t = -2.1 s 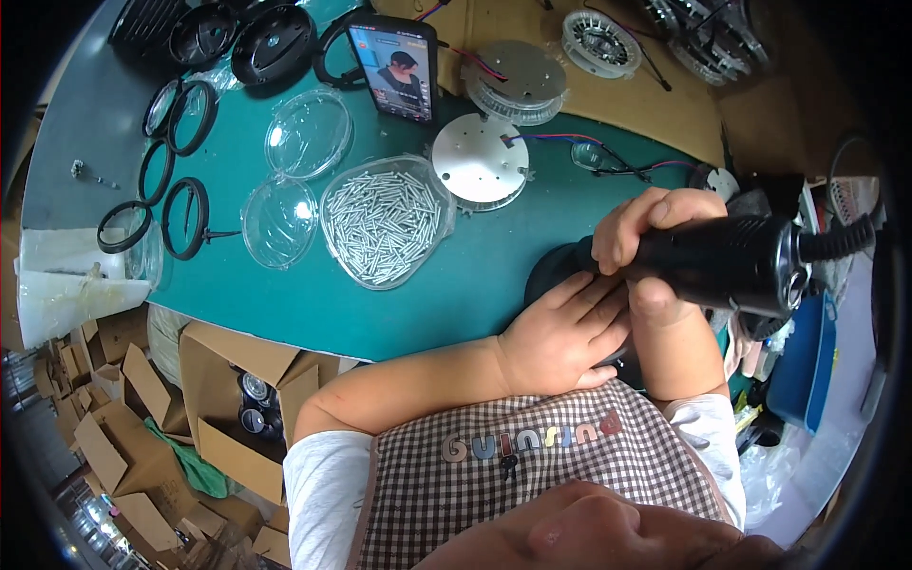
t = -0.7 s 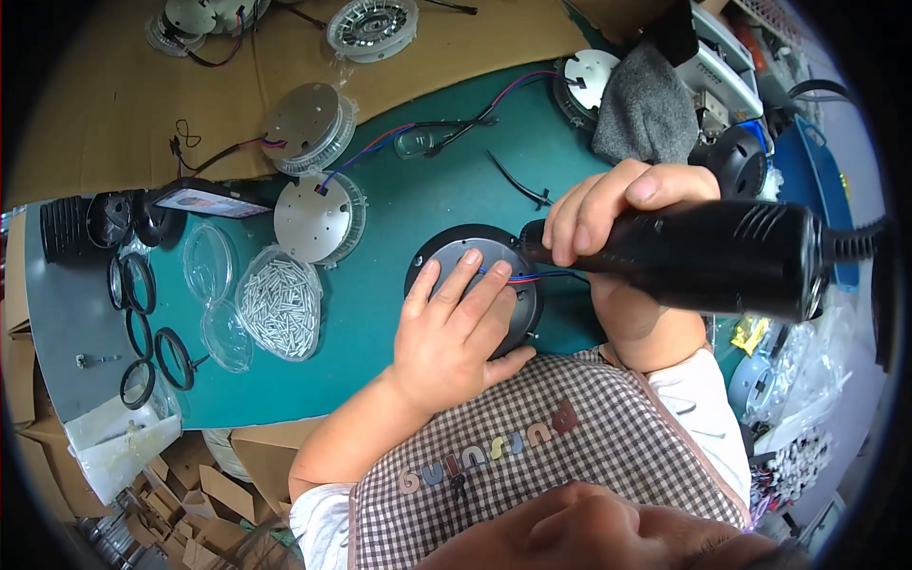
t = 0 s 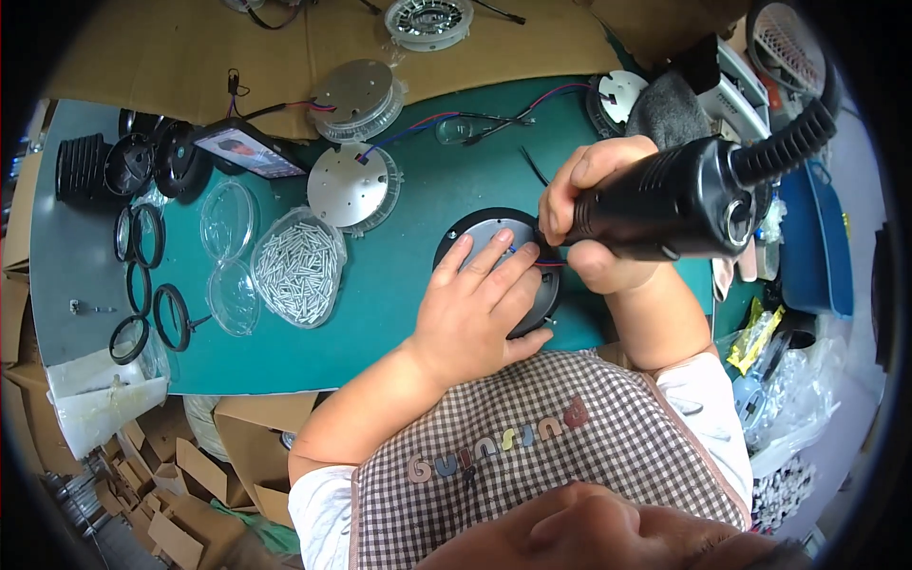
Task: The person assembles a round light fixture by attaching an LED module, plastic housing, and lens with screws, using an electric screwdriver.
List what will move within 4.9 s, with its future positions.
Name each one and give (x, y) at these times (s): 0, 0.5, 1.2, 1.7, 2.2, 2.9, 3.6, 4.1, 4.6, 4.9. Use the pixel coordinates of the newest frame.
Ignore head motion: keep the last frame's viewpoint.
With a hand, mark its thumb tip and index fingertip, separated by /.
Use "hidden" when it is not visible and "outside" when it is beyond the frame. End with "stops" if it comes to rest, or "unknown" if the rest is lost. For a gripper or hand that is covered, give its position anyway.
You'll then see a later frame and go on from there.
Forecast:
black electric screwdriver: (658, 202) (667, 211) (696, 348) (688, 348) (688, 362) (688, 390) (666, 397) (642, 369) (658, 354) (669, 339)
right hand: (562, 286)/(574, 171) (580, 232)/(618, 165) (736, 430)/(745, 303) (721, 432)/(736, 310) (694, 449)/(726, 311) (669, 482)/(715, 355) (594, 441)/(611, 365) (588, 437)/(608, 332) (631, 412)/(658, 310) (664, 390)/(685, 276)

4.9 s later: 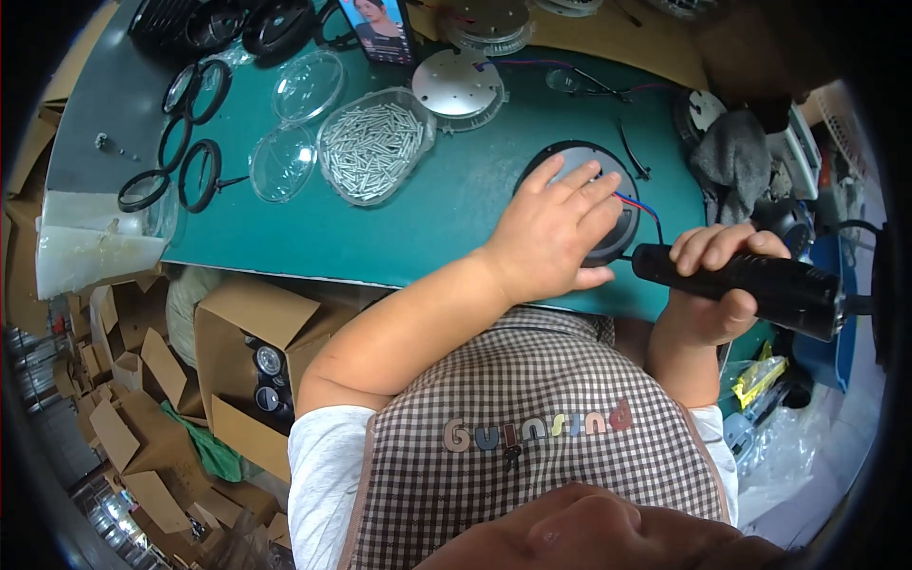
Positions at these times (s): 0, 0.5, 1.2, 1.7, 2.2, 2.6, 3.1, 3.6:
black electric screwdriver: (738, 282) (713, 287) (617, 275) (606, 253) (621, 225) (634, 241) (704, 173) (676, 167)
left hand: (601, 273)/(619, 208) (544, 260)/(589, 184) (552, 255)/(590, 185) (555, 258)/(592, 188) (555, 260)/(593, 190) (553, 258)/(590, 191) (560, 237)/(540, 151) (563, 209)/(516, 161)
right hand: (740, 315)/(757, 228) (734, 390)/(755, 219) (552, 342)/(595, 194) (549, 323)/(583, 206) (588, 297)/(609, 176) (600, 306)/(622, 185) (682, 158)/(713, 133) (619, 201)/(626, 191)

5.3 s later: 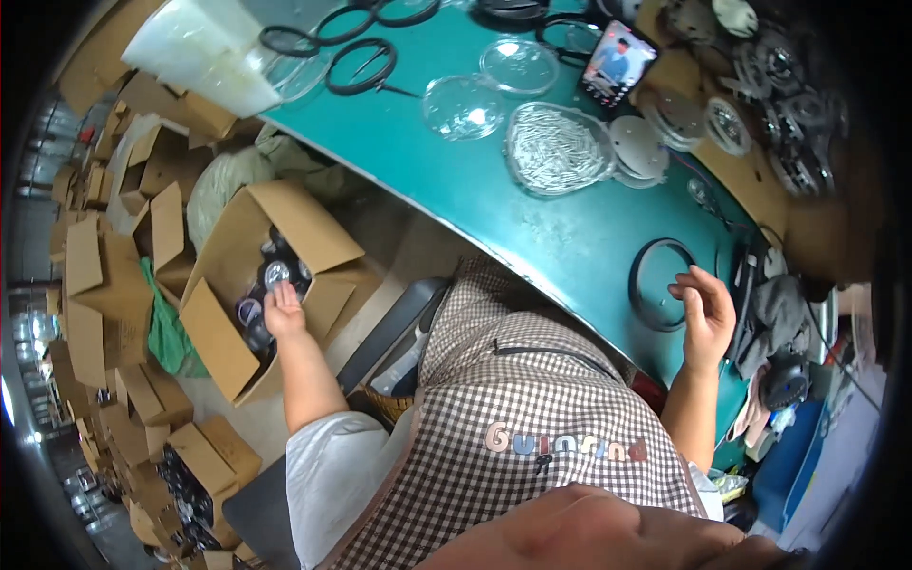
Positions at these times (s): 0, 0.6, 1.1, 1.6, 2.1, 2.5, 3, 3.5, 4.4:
round LED module with wires: (727, 125) (727, 125) (727, 125) (781, 142) (716, 280) (667, 290) (656, 274) stops
gray cloth: (777, 316) (777, 316) (777, 316) (777, 316) (777, 316) (777, 316) (783, 324) (655, 283) (665, 288)
left hand: (268, 290)/(277, 281) (539, 213)/(535, 231) (563, 237)/(554, 245) (566, 241)/(559, 244) (649, 315)/(666, 232) (638, 354)/(659, 223) (644, 327)/(631, 197) (660, 298)/(676, 259) (642, 323)/(643, 213)
right hand: (684, 293)/(689, 272) (696, 307)/(703, 291) (732, 172)/(741, 155) (797, 166)/(800, 162) (754, 272)/(743, 274) (719, 316)/(713, 304) (800, 329)/(804, 323) (644, 337)/(667, 311) (631, 305)/(652, 281)

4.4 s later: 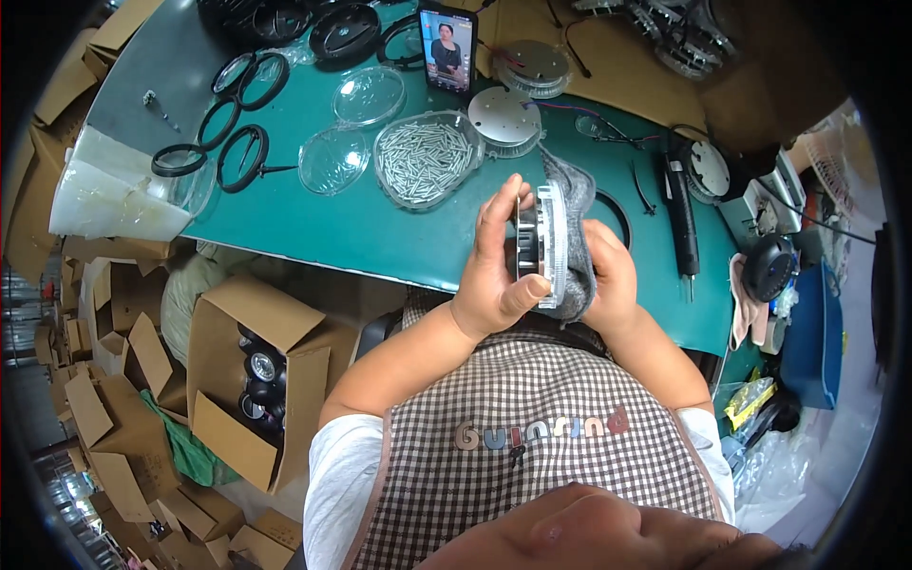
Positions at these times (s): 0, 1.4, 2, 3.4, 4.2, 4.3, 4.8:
round LED module with wires: (539, 245) (553, 255) (482, 208) (376, 212) (341, 223) (358, 245) (497, 330)
gray cloth: (573, 239) (589, 246) (691, 229) stops
clear lens with black rim: (234, 74) (234, 74) (234, 74) (227, 76) (271, 109) (335, 117) (511, 215)
left hand: (542, 293)/(510, 181) (528, 262)/(538, 188) (395, 195)/(483, 167) (333, 219)/(397, 195) (301, 235)/(380, 182) (346, 278)/(394, 200) (495, 385)/(517, 286)
right hand: (543, 273)/(555, 240) (565, 287)/(562, 271) (701, 207)/(709, 174) (242, 80)/(242, 67) (333, 112)/(322, 109) (410, 130)/(389, 124) (567, 274)/(543, 250)

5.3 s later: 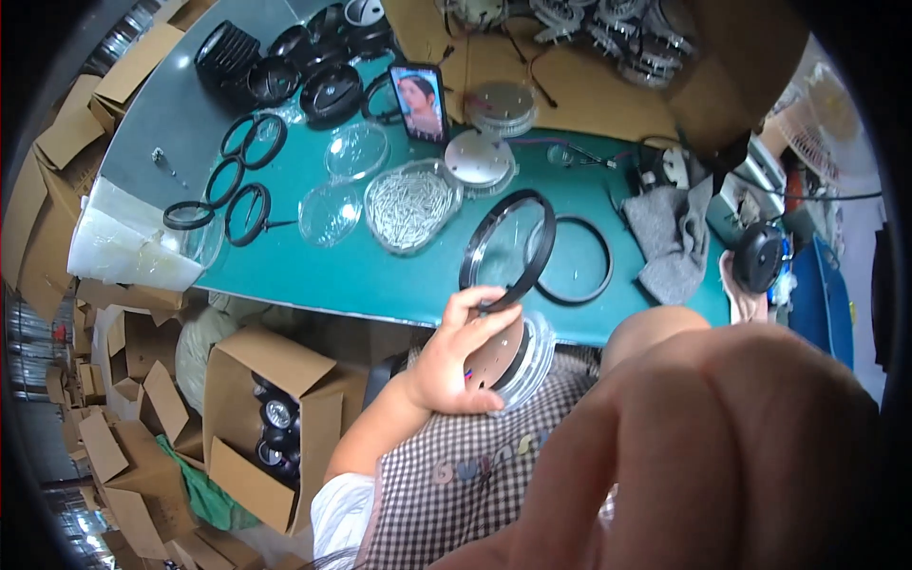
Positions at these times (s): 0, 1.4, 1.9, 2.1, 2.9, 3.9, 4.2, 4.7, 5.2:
round LED module with wires: (510, 356) (519, 322) (470, 327) (437, 323) (436, 292) (399, 252) (411, 251) (500, 269) (502, 269)
clear lens with black rim: (509, 251) (458, 216) (515, 207) (520, 230) (517, 228) (512, 249) (527, 235) (509, 251) (504, 252)
left hand: (507, 404)/(508, 312) (538, 358)/(517, 273) (445, 371)/(465, 266) (368, 310)/(459, 263) (356, 289)/(438, 234) (325, 269)/(397, 203) (347, 248)/(422, 211) (512, 309)/(484, 226) (515, 307)/(487, 226)
right hand: (556, 420)/(537, 385) (510, 275)/(522, 196) (575, 213)/(565, 183) (578, 212)/(566, 184) (556, 245)/(549, 214) (553, 264)/(544, 230) (572, 251)/(565, 214) (557, 241)/(535, 229) (548, 243)/(528, 231)

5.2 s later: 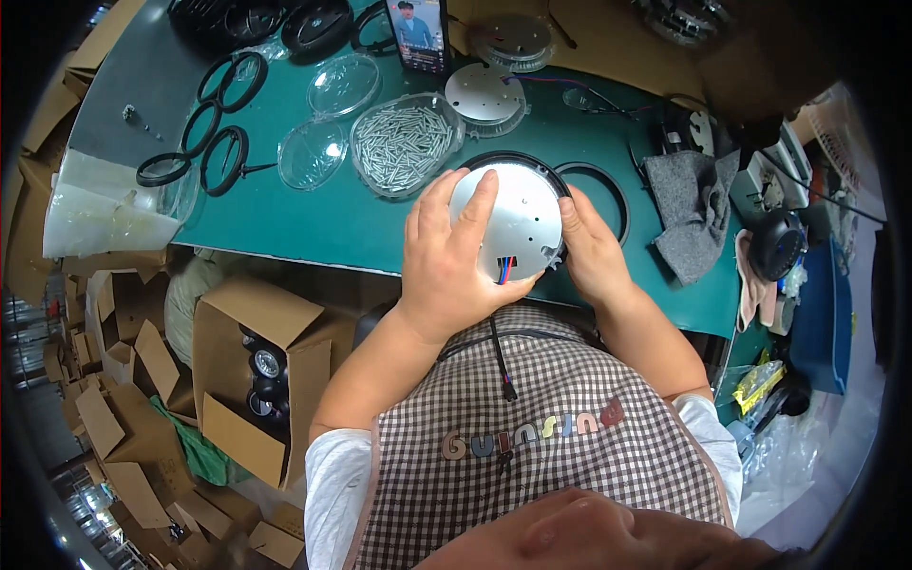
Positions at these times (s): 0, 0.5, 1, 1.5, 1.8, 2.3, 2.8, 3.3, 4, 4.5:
round LED module with wires: (507, 224) (511, 224) (518, 238) (524, 241) (523, 248) (540, 255) (539, 227) (555, 228) (580, 200) (596, 209)
clear lens with black rim: (516, 211) (517, 218) (518, 227) (515, 230) (520, 233) (541, 236) (541, 206) (561, 205) (579, 203) (590, 214)
left hand: (520, 267)/(493, 174) (525, 277)/(485, 173) (442, 207)/(470, 196) (456, 214)/(470, 194) (468, 214)/(474, 203) (487, 233)/(485, 219) (492, 220)/(498, 212) (526, 226)/(524, 225) (534, 201)/(526, 198) (554, 202)/(546, 175)
right hand: (563, 198)/(538, 180) (560, 202)/(539, 189) (571, 210)/(545, 194) (569, 211)/(544, 193) (573, 222)/(555, 192) (590, 227)/(583, 201) (567, 249)/(566, 215) (592, 246)/(597, 227) (585, 275)/(586, 250) (658, 262)/(632, 246)

